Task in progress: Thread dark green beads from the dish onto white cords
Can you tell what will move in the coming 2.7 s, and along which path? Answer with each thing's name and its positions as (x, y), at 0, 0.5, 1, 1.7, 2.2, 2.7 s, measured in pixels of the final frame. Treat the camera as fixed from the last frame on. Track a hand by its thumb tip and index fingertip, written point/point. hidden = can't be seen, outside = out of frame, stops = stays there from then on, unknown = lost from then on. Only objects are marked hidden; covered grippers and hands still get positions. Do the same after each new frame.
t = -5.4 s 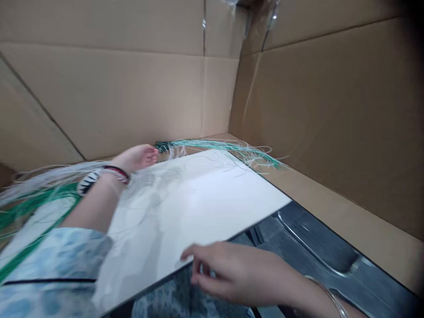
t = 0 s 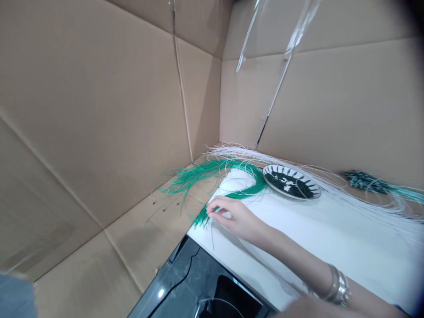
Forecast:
green and white cord pair: (211, 226) (226, 212) (229, 207) hidden hidden hidden
left hand: (325, 297)/(329, 293) (231, 204)/(231, 207) (233, 209)/(232, 205) (226, 202)/(223, 205) (226, 201)/(223, 205) (367, 293)/(345, 272)
right hand: (209, 215)/(207, 218) (228, 196)/(225, 194) (226, 196)/(228, 202) unknown

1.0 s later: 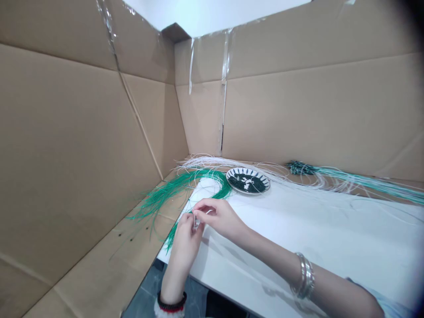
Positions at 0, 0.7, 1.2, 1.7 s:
green and white cord pair: (195, 221) hidden hidden outside
left hand: (202, 221)/(201, 217) (197, 215)/(195, 218) (196, 214)/(195, 219) (283, 266)/(275, 253)

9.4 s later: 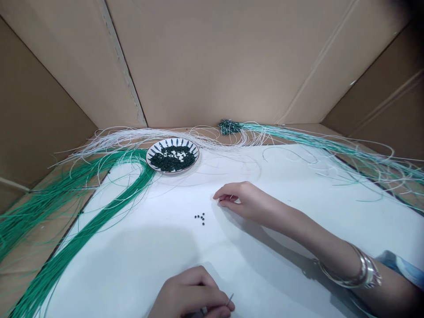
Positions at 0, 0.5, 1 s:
right hand: (222, 201)/(212, 203) (183, 164)/(185, 162) (173, 165)/(173, 160)

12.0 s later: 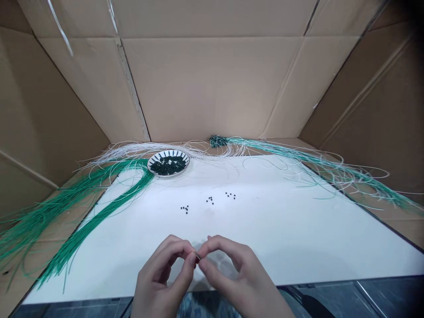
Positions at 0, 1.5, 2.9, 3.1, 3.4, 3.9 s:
green and white cord pair: (199, 257) (208, 244) hidden (213, 236) (213, 232) (199, 226)
left hand: (197, 250)/(197, 263) (199, 238)/(201, 240) (183, 217)/(188, 220) (183, 214)/(189, 222) (187, 214)/(190, 218) (194, 213)/(190, 219)
right hand: (197, 259)/(197, 263) (214, 234)/(212, 254) unknown

